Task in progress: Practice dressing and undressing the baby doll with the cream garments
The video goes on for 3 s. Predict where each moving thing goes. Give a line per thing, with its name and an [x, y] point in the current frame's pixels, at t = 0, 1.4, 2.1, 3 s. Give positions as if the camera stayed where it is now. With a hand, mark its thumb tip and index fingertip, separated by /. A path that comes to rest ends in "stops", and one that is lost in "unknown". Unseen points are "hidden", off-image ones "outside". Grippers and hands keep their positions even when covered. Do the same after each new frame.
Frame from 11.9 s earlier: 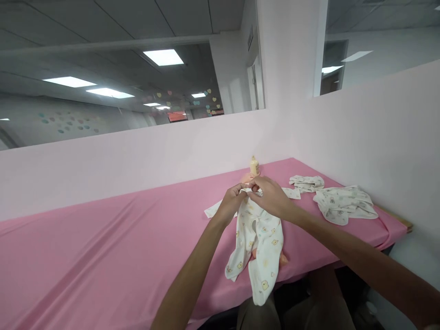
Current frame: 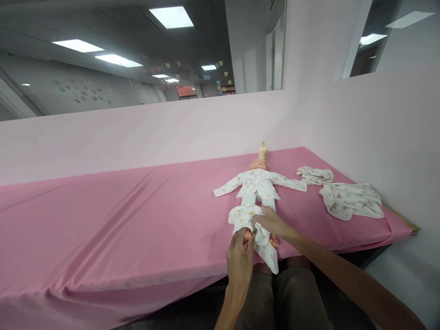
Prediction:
left hand: [253, 237]/[252, 234] [249, 214]/[243, 203] [262, 223]/[254, 227] [239, 199]/[241, 199]

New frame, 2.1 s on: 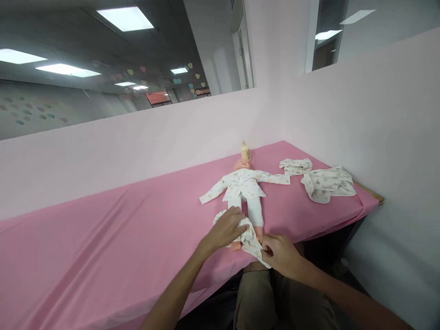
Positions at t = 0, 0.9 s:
left hand: [248, 224]/[241, 230] [224, 204]/[226, 203]
right hand: [267, 250]/[269, 254] [287, 235]/[289, 240]

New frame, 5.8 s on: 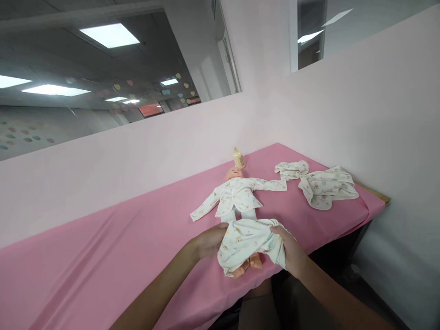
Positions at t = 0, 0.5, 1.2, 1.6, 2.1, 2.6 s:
cream patterned baby pants: [249, 241] [247, 252] [241, 251] [246, 249] [243, 251] [239, 257]
right hand: [269, 226]/[263, 226] [247, 245]/[247, 239] [238, 235]/[238, 234] [236, 238]/[236, 235] [234, 240]/[234, 239] [230, 252]/[231, 248]

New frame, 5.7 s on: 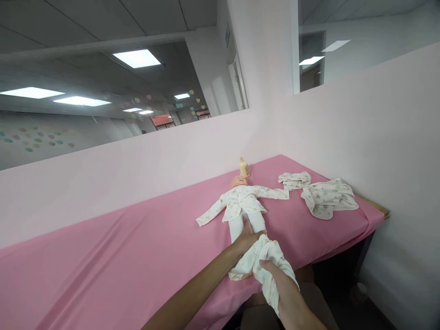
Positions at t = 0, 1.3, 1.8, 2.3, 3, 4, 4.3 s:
cream patterned baby pants: [263, 263] [262, 252] [261, 254] [260, 255] [259, 255] [260, 246] [260, 249]
right hand: [260, 258]/[261, 244] [261, 236]/[260, 238] [259, 243]/[256, 241] [264, 260]/[258, 253] [276, 270]/[275, 266] [273, 252]/[269, 230] [272, 255]/[265, 230]

